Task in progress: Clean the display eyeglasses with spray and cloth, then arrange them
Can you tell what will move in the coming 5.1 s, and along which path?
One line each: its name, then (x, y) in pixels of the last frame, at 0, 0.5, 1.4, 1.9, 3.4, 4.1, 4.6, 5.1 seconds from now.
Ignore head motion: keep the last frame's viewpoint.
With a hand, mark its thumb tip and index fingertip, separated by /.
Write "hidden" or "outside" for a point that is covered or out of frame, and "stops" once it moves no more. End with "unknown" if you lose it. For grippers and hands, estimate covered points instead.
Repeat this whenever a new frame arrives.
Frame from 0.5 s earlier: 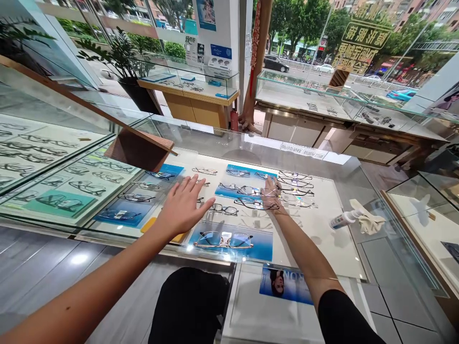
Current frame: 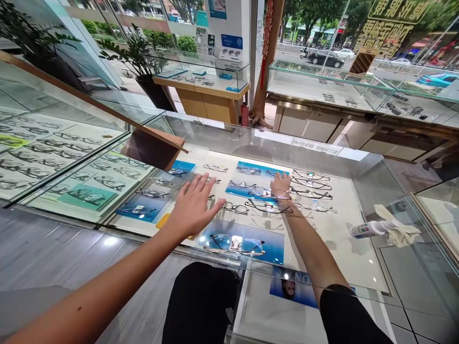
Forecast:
dark wire-framed eyeglasses: (277, 190) (276, 206) (324, 337) (259, 178) (269, 194) stops
black-framed eyeglasses: (241, 185) (241, 185) (241, 185) (241, 185) (241, 185) (236, 189) (237, 191) (258, 218)

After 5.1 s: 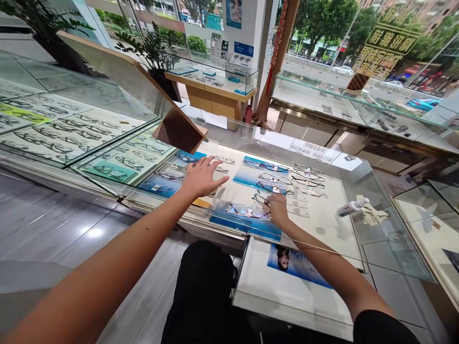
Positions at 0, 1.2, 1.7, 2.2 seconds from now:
black-framed eyeglasses: (262, 201) (219, 182) (214, 171) (217, 170)
left hand: (227, 176)/(222, 162) (194, 171)/(190, 162) stops
right hand: (266, 205)/(265, 204) (235, 185)/(236, 186) (227, 176)/(228, 177) (229, 179)/(229, 180)

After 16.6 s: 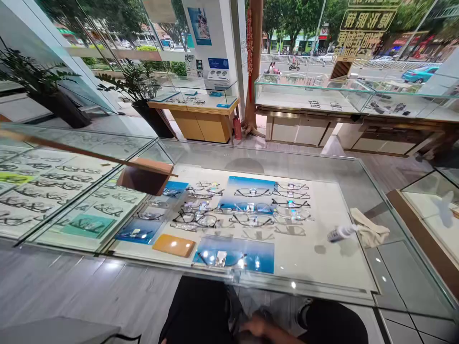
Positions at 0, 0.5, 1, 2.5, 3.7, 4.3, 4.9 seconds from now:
thin-framed eyeglasses with white tag: (220, 260) (220, 260) (220, 260) (267, 179) (269, 175) (241, 166) (284, 197)

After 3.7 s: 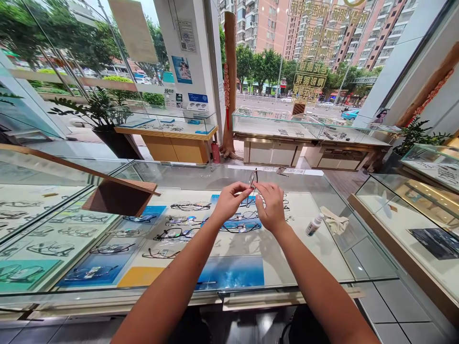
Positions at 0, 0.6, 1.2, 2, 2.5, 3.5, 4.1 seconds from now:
white spray bottle: (314, 225) (314, 225) (314, 225) (318, 218) (243, 175) (242, 191) (246, 194)
thin-framed eyeglasses with white tag: (253, 183) (229, 178) (268, 195) (426, 257) (279, 197) (254, 195) (264, 186)
left hand: (253, 191)/(251, 191) (233, 175)/(231, 176) (271, 204)/(268, 203) (327, 225)/(324, 221) (254, 178)/(247, 172) (245, 183)/(246, 197) (254, 189)/(249, 202)
right hand: (258, 196)/(252, 184) (261, 194)/(258, 187) (267, 209)/(262, 197) (437, 269)/(412, 249) (294, 193)/(283, 194) (256, 197)/(250, 204) (266, 188)/(260, 194)

